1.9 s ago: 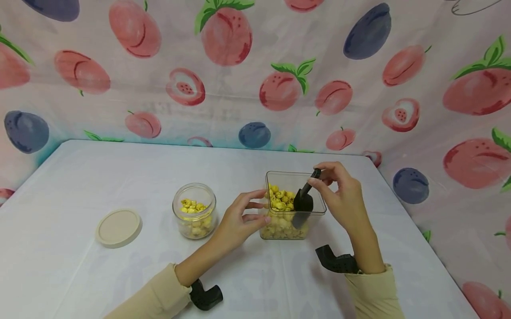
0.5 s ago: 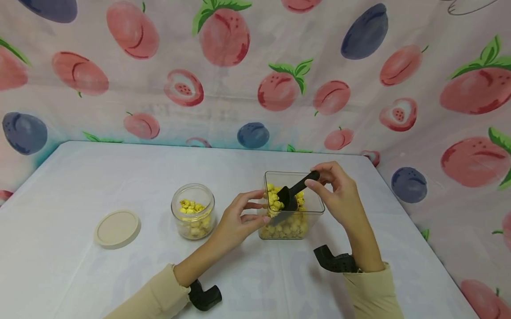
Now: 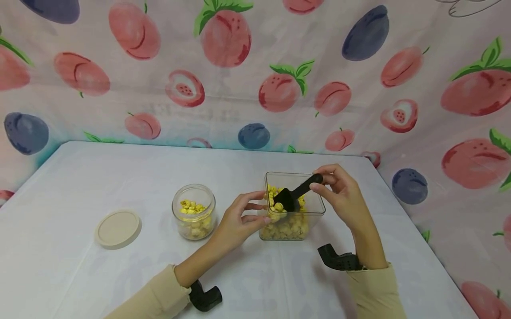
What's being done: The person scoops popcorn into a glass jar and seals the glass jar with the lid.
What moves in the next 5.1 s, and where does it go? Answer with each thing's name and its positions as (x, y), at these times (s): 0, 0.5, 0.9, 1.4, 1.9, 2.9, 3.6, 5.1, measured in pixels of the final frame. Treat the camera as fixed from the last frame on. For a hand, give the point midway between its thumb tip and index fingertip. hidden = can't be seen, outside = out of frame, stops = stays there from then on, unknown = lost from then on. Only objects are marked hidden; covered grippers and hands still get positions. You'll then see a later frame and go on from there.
black plastic scoop: (291, 197) (291, 198) (294, 199) (291, 198) (293, 195) (292, 197) (291, 195) (297, 184)
right hand: (313, 181) (310, 182) (318, 186) (313, 186) (320, 181) (317, 183) (316, 183) (329, 179)

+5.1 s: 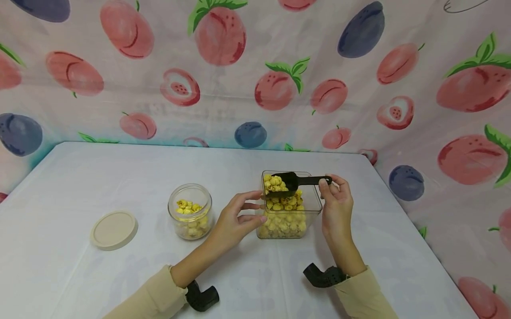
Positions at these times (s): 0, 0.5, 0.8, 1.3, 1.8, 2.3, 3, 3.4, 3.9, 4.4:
black plastic scoop: (294, 183) (296, 179) (298, 177) (298, 174) (296, 172) (289, 173) (273, 175) (263, 176) (253, 183) (244, 193)
left hand: (266, 205) (265, 204) (265, 204) (265, 204) (258, 196) (241, 184) (209, 178) (194, 184) (183, 195) (184, 200)
right hand: (326, 177) (329, 176) (331, 174) (333, 172) (334, 172) (329, 174) (313, 177) (306, 181) (295, 188) (285, 198)

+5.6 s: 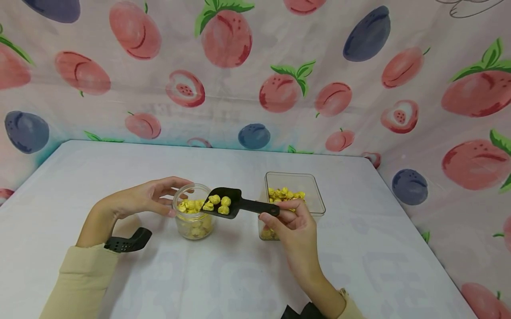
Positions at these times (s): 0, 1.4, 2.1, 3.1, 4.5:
black plastic scoop: (235, 203) (233, 196) (236, 192) (307, 167) (313, 186)
left hand: (188, 199) (188, 200) (188, 200) (191, 190) (264, 205)
right hand: (270, 211) (265, 194) (270, 187) (350, 160) (325, 165)

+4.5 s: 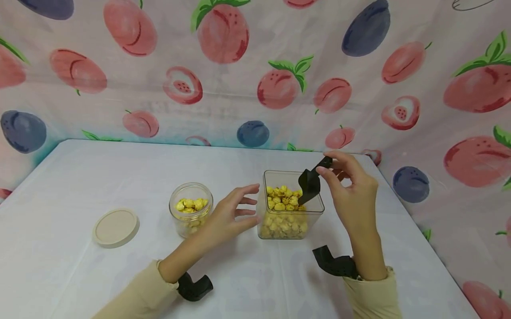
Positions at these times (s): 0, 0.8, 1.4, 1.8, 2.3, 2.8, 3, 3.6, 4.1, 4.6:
black plastic scoop: (311, 182) (306, 185) (299, 189) (301, 188) (296, 189) (295, 191) (290, 194) (288, 192) (288, 195) (290, 191)
right hand: (324, 160) (322, 164) (315, 169) (321, 167) (314, 171) (314, 171) (309, 175) (311, 175) stops

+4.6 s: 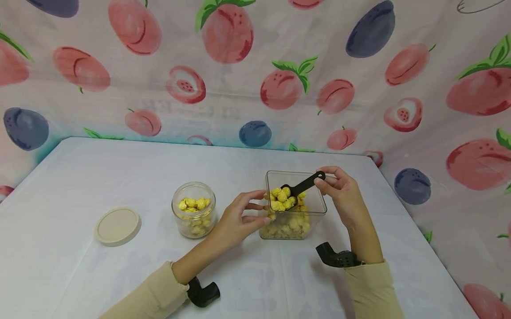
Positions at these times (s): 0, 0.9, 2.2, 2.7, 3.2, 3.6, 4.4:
black plastic scoop: (293, 191) (293, 183) (298, 181) (298, 181) (301, 180) (304, 178) (299, 180)
right hand: (317, 176) (322, 173) (328, 171) (327, 172) (330, 171) (334, 171) (328, 170)

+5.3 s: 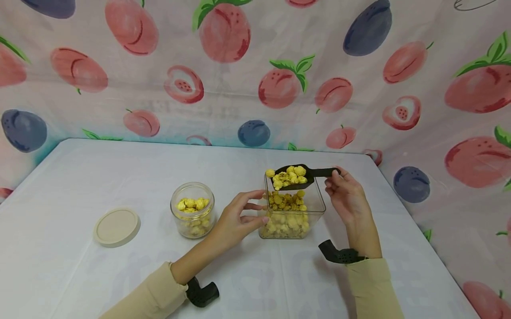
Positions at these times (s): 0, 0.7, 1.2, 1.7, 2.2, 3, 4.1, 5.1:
black plastic scoop: (304, 175) (307, 173) (307, 170) (303, 166) (292, 166) (268, 172) (238, 185) (234, 189)
left hand: (268, 204) (268, 205) (267, 204) (260, 194) (238, 179) (198, 190) (186, 199) (185, 199)
right hand: (333, 170) (336, 169) (338, 166) (338, 163) (329, 163) (310, 169) (278, 185) (270, 189)

